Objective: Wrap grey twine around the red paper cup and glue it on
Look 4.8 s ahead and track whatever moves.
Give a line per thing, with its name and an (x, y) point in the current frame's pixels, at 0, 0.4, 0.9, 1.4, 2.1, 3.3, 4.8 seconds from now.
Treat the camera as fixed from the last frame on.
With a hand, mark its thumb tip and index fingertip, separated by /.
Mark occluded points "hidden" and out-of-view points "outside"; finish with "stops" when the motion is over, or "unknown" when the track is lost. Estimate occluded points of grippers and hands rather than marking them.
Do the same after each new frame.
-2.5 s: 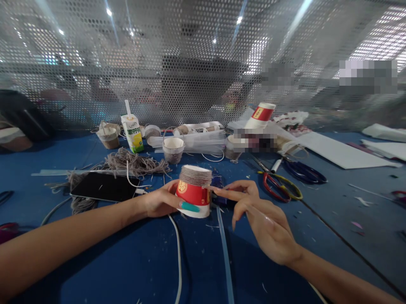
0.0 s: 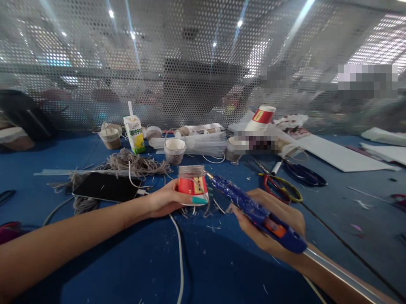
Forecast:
blue hot glue gun: (257, 214) (251, 217) (243, 218) (244, 222) (247, 220) (253, 216) (221, 185)
left hand: (200, 200)/(205, 187) (200, 196)/(202, 181) (200, 204)/(205, 183) (199, 207)/(205, 185) (196, 206)/(206, 183) (184, 199)/(203, 180) (198, 197)/(201, 179)
right hand: (237, 206)/(238, 209) (234, 211)/(233, 206) (231, 211)/(237, 216) (236, 212)/(244, 222) (238, 211)/(246, 220) (242, 206)/(256, 221) (243, 192)/(238, 175)

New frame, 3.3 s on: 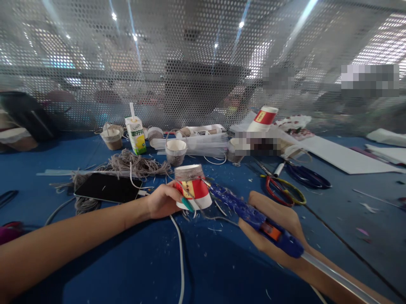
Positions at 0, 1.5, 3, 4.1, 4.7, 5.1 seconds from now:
red paper cup wrapped with grey twine: (192, 187) (193, 181) (195, 186) (199, 194) stops
blue hot glue gun: (255, 219) (224, 188) stops
left hand: (185, 200)/(204, 181) (199, 199)/(202, 180) (201, 205)/(209, 189) (200, 215)/(210, 194) (207, 218)/(213, 193) (207, 216)/(210, 189)
right hand: (244, 208)/(259, 223) (245, 194)/(240, 177) (243, 221)/(237, 228) (241, 214)/(241, 219) (238, 225)/(229, 227) (236, 227)/(224, 227)

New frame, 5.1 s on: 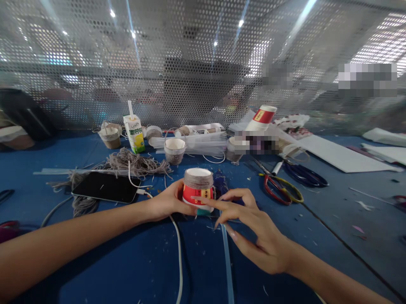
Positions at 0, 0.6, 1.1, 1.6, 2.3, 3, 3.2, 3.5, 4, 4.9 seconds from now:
left hand: (206, 214)/(209, 187) (197, 209)/(208, 188) (191, 206)/(206, 190) (189, 204)/(206, 189) (191, 207)/(208, 189) (192, 209)/(209, 186) (194, 206)/(209, 185) (194, 202)/(207, 191) (196, 209)/(209, 190) (195, 207)/(209, 186)
right hand: (234, 226)/(222, 226) (233, 232)/(218, 232) (239, 220)/(230, 226) (247, 208)/(239, 216) (240, 215)/(233, 220) (234, 219)/(224, 221) (232, 223)/(220, 225) (230, 230)/(217, 231) (239, 219)/(231, 228) (243, 221)/(235, 222)

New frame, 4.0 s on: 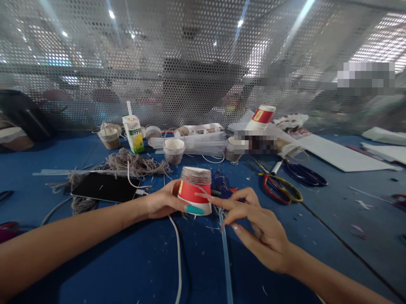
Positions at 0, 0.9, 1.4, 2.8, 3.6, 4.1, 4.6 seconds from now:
red paper cup wrapped with grey twine: (195, 190) (195, 189) (189, 184) (190, 186) stops
blue hot glue gun: (221, 187) (221, 187) (221, 187) (259, 199) (249, 224) (245, 226) (245, 225)
left hand: (195, 209)/(208, 190) (194, 207)/(208, 186) (194, 198)/(200, 182) (191, 196)/(204, 183) (196, 201)/(203, 181) (199, 206)/(206, 186) (199, 206)/(206, 185)
right hand: (238, 218)/(230, 227) (242, 221)/(234, 221) (235, 201)/(228, 186) (259, 211)/(247, 207) (239, 211)/(244, 221) (239, 215)/(253, 227) (238, 215)/(252, 225)

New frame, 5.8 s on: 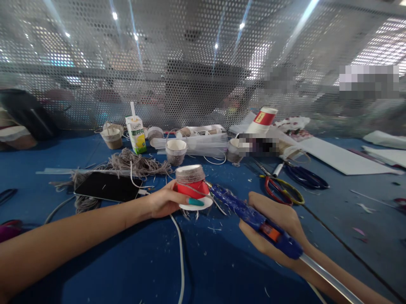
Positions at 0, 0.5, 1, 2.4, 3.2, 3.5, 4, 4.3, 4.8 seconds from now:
red paper cup wrapped with grey twine: (192, 187) (190, 181) (193, 185) (197, 191) (193, 188) (196, 191) (194, 195) (194, 195) (194, 188)
blue hot glue gun: (255, 220) (241, 200) (226, 188) stops
left hand: (193, 201)/(203, 183) (192, 193)/(201, 181) (199, 197)/(205, 185) (202, 210)/(210, 189) (193, 200)/(207, 186) (193, 201)/(208, 185) (194, 212)/(208, 193) (192, 212)/(208, 191) (199, 202)/(206, 184)
right hand: (245, 210)/(262, 225) (239, 199)/(250, 206) (237, 200)/(236, 176) (238, 225)/(232, 231) (248, 194)/(244, 200) (240, 223)/(237, 220) (236, 231)/(230, 226) (243, 211)/(242, 219) (251, 194)/(250, 193)

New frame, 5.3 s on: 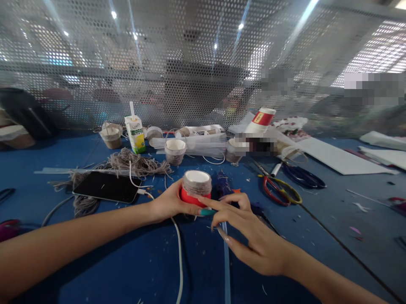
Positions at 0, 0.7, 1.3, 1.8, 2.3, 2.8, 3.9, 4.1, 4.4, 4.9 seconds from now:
red paper cup wrapped with grey twine: (197, 191) (196, 189) (196, 190) (197, 191) (196, 190) (196, 189) (194, 183) stops
blue hot glue gun: (223, 187) (223, 187) (223, 187) (223, 187) (223, 187) (223, 187) (243, 184) (247, 196) (263, 212) (248, 227)
left hand: (209, 212)/(205, 188) (210, 210)/(200, 184) (204, 214)/(210, 191) (209, 216)/(208, 189) (200, 207)/(209, 188) (198, 206)/(207, 187) (195, 193)/(203, 182) (195, 192)/(202, 180) (197, 194)/(201, 179) (198, 199)/(201, 178)
right hand: (230, 231)/(218, 230) (221, 232)/(209, 229) (229, 226)/(211, 224) (228, 226)/(218, 229) (238, 221)/(231, 230) (230, 227)/(219, 233) (240, 186)/(245, 187) (241, 198)/(245, 200) (247, 212)/(245, 213) (238, 217)/(241, 223)

